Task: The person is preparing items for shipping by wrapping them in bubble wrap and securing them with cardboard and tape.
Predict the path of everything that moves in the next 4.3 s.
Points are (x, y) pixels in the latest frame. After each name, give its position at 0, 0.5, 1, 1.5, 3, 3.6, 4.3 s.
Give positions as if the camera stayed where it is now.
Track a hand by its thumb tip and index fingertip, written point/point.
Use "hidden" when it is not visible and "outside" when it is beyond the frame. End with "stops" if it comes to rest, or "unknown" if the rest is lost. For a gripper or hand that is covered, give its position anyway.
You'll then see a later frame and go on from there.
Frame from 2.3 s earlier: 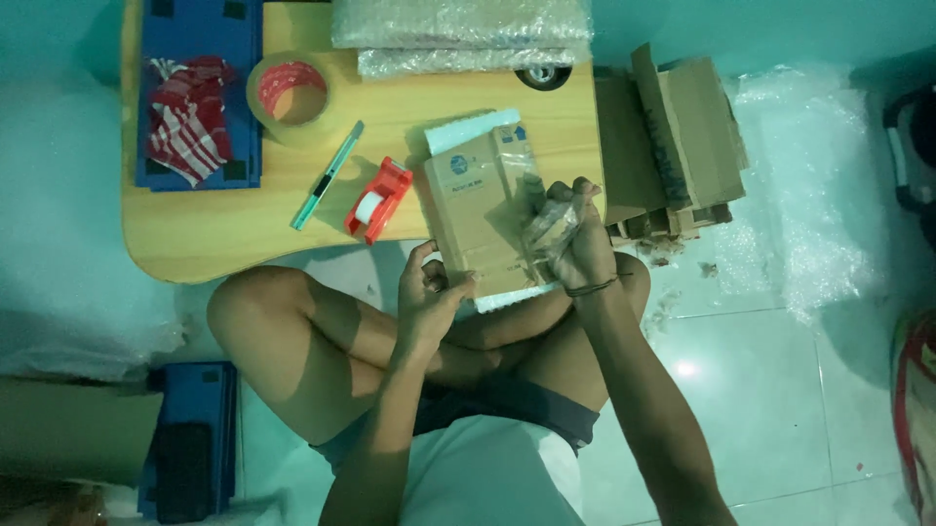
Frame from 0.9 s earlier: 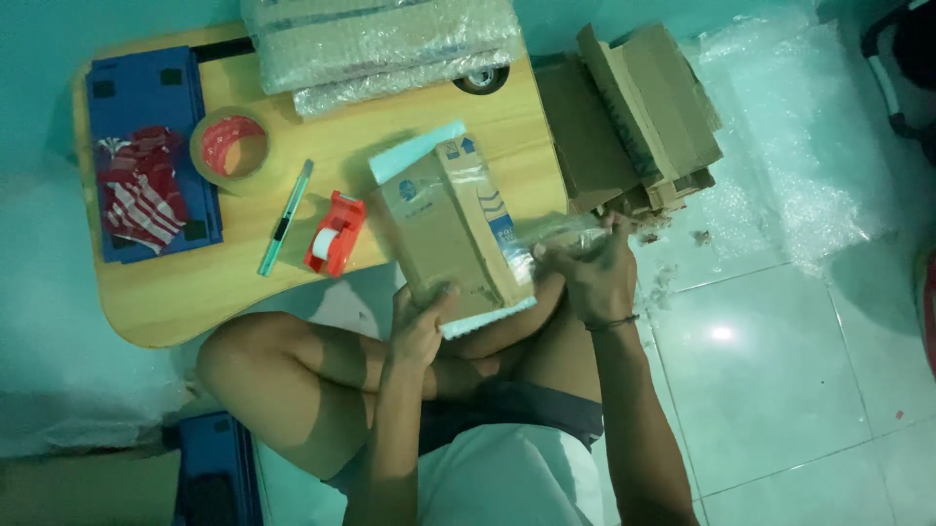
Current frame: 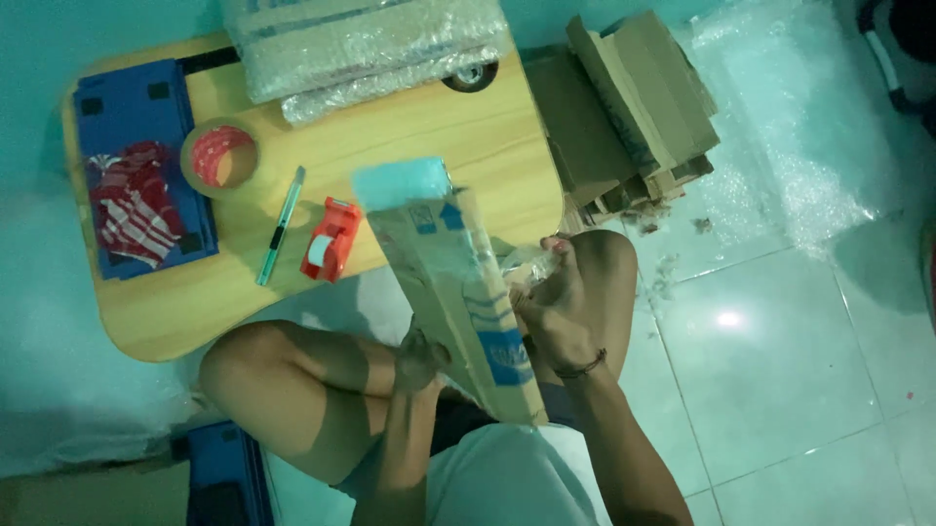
cardboard-covered bubble-wrapped package: (450, 292) (375, 366) (371, 376) (464, 323) (740, 247) (840, 295) (777, 283)
strip of clear tape: (526, 269) (512, 310) (515, 328) hidden (420, 334) (522, 313) (490, 324)
left hand: (419, 337)/(429, 310) (417, 349)/(436, 334) (397, 371)/(431, 378) (428, 350)/(438, 312) (388, 402)/(415, 343) (512, 332)/(504, 334) (485, 341)/(470, 307)
right hand: (500, 289)/(545, 245) (546, 272)/(580, 207) (596, 283)/(664, 257) (481, 415)/(515, 369) (718, 332)/(717, 323) (802, 363)/(801, 345) (757, 349)/(758, 335)

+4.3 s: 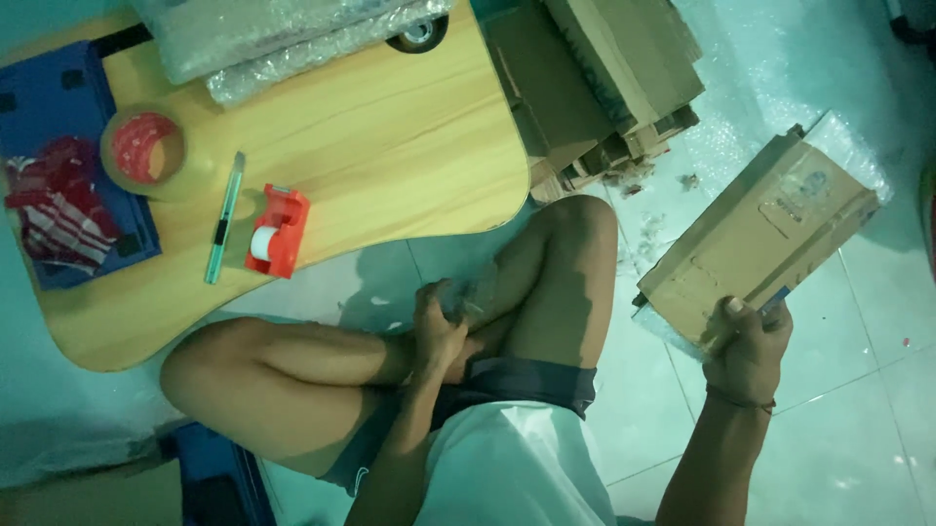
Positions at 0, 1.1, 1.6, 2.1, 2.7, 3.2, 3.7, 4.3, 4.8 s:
cardboard-covered bubble-wrapped package: (760, 238) (816, 265) (892, 295) (914, 305) (851, 292) (533, 257) (402, 288) (397, 297) (409, 315)
strip of clear tape: (471, 298) (484, 312) (516, 307) (642, 301) (656, 230) hidden hidden hidden hidden
tape scrap with cardboard fibers: hidden hidden hidden hidden hidden hidden (395, 235) (389, 256) (397, 245)
left hand: (468, 316)/(450, 281) (479, 306)/(490, 291) (508, 290)/(512, 316) (646, 321)/(661, 245) (640, 226)/(662, 240) (487, 282)/(489, 278) (389, 312)/(376, 318) (392, 321)/(385, 304) (404, 317)/(395, 334)
right hand: (740, 308)/(742, 294) (790, 330)/(789, 308) (856, 355)/(861, 332) (877, 364)/(885, 336) (811, 348)/(810, 355) (530, 317)/(546, 283) (402, 243)/(390, 184) (402, 254)/(386, 231) (413, 259)/(388, 217)

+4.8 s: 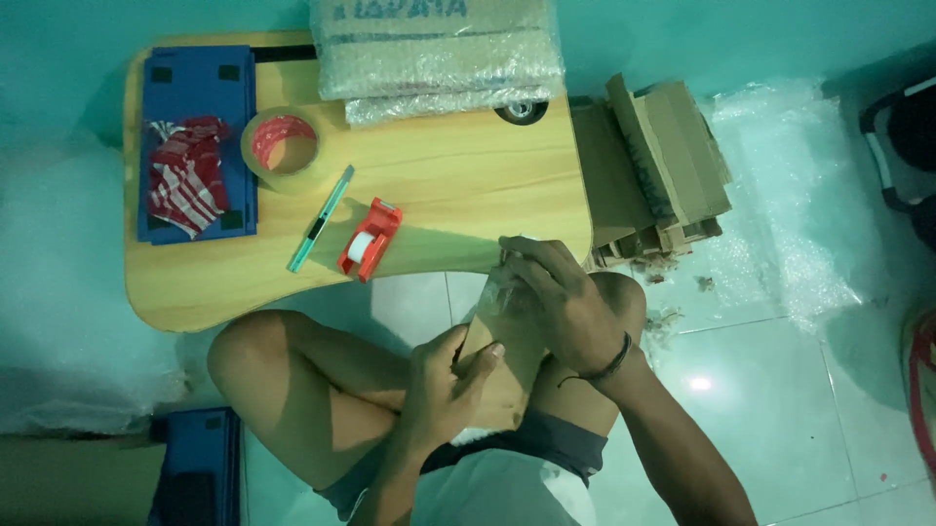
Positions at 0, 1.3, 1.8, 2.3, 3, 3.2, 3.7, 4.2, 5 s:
cardboard-covered bubble-wrapped package: (502, 351) (434, 289) (421, 291) (447, 301) (466, 319) (469, 320) (475, 326) (492, 341) (488, 359)
tape scrap with cardboard fibers: (505, 285) (776, 258) (710, 260) (666, 366) hidden hidden hidden (666, 354) (666, 354)
strip of clear tape: hidden hidden hidden hidden (521, 274) (529, 287) (535, 291) (607, 291) (538, 282)
left hand: (498, 351)/(480, 366) (395, 292)/(378, 234) (363, 309)/(376, 294) (388, 310)/(395, 313) (428, 323)/(433, 332) (432, 324)/(433, 339) (425, 331)/(425, 334) (430, 330)/(450, 327) (465, 322)/(474, 306)
right hand: (513, 300)/(506, 259) (776, 243)/(789, 229) (723, 261)/(739, 237) (669, 370)/(696, 369) (537, 272)/(534, 265) (544, 263)/(533, 268) (552, 267)/(543, 264) (620, 252)/(618, 256) (525, 287)/(520, 267)

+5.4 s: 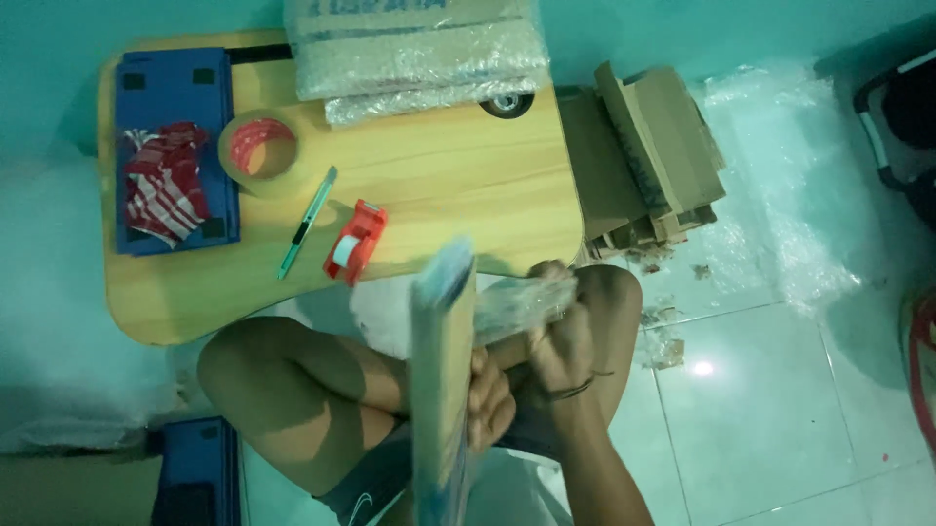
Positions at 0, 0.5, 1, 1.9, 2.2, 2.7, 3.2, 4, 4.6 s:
cardboard-covered bubble-wrapped package: (443, 383) (441, 403) (264, 443) (375, 386) (391, 390) (457, 289) (461, 260) (463, 212) (465, 222)
red tape dispenser: (355, 241) (355, 241) (355, 241) (355, 241) (355, 241) (355, 241) (355, 241) (355, 241) (383, 221)
strip of clear tape: (524, 304) (561, 314) (698, 297) (668, 326) (660, 325) stops
left hand: (448, 324)/(462, 306) (381, 340)/(402, 319) (373, 347)/(400, 327) (394, 357)/(433, 329) (372, 375)/(414, 346) (415, 316)/(420, 296) (449, 263)/(445, 253) (464, 254)/(472, 253) (391, 256)/(383, 183)
right hand: (563, 273)/(554, 260) (626, 276)/(636, 249) (757, 283)/(762, 287) (695, 346)/(693, 352) (691, 353)/(693, 363) (629, 312)/(633, 307) (483, 249)/(487, 230) (500, 265)/(508, 269) (497, 275)/(507, 271)

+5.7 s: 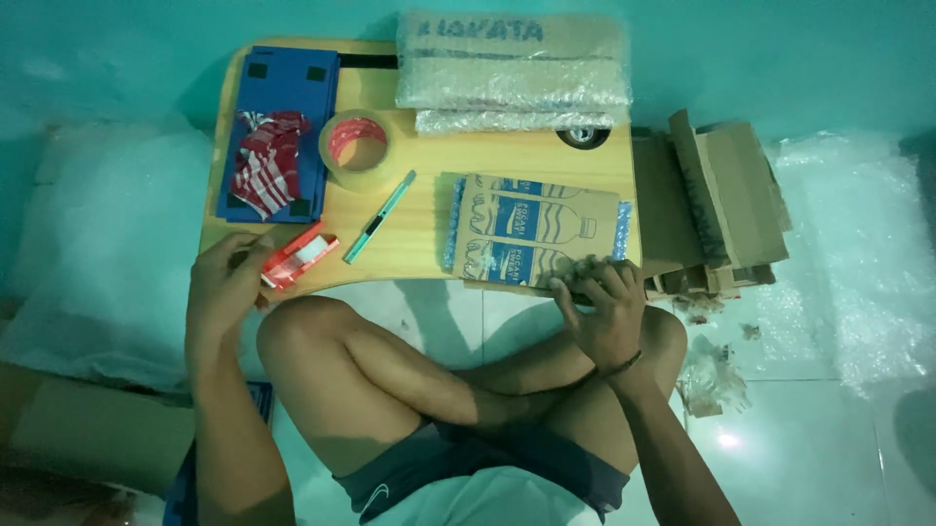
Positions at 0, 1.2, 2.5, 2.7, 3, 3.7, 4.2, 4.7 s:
left hand: (267, 239)/(270, 243) (463, 276)/(460, 267) (482, 253)/(476, 259) (487, 263)/(473, 268) (483, 267)/(470, 262) (469, 259)/(465, 262) (476, 252)/(471, 261) (464, 255)/(464, 259)
right hand: (556, 279)/(571, 289) (471, 282)/(489, 266) (548, 243)/(551, 218) (547, 243)/(549, 217) (545, 243)/(549, 219) (545, 241)/(546, 221) stops

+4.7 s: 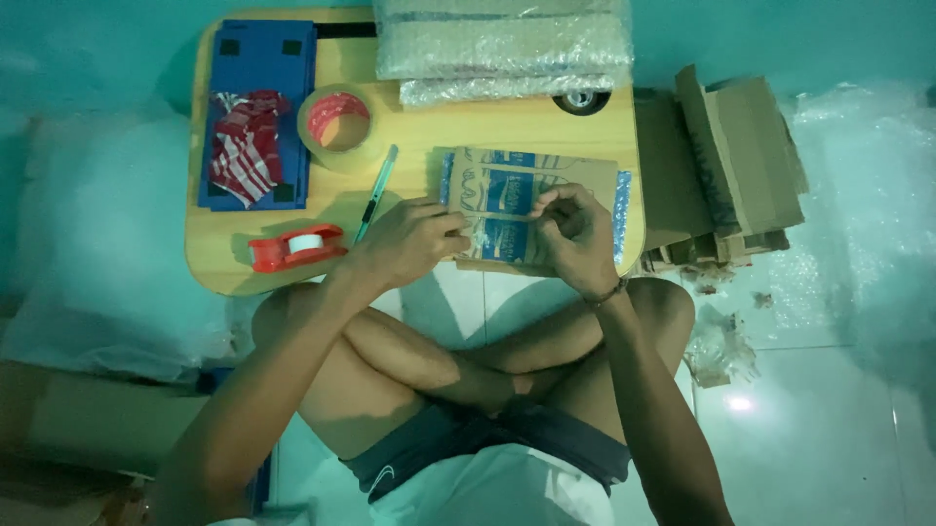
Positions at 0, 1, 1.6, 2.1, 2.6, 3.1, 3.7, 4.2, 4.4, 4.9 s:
small piece of clear tape: (471, 234) (489, 234) (505, 221) (501, 173) (482, 159) (507, 195) (502, 202) (472, 180) (387, 130) (428, 216)
left hand: (456, 237)/(455, 241) (497, 217)/(492, 216) (500, 215)/(516, 192) (482, 155)/(497, 149) (466, 133)/(476, 147) (490, 186)/(502, 204) (479, 211)/(491, 219) (442, 182)/(452, 191) (346, 131)/(361, 134) (403, 217)/(418, 218)
right hand: (542, 216)/(540, 202) (542, 217)/(536, 195) (545, 210)/(554, 183) (548, 211)/(560, 184) (546, 213)/(554, 189) (524, 200)/(512, 167) (527, 202)/(512, 164) (522, 202)/(520, 162) (520, 200)/(523, 156) (507, 171)/(506, 163)

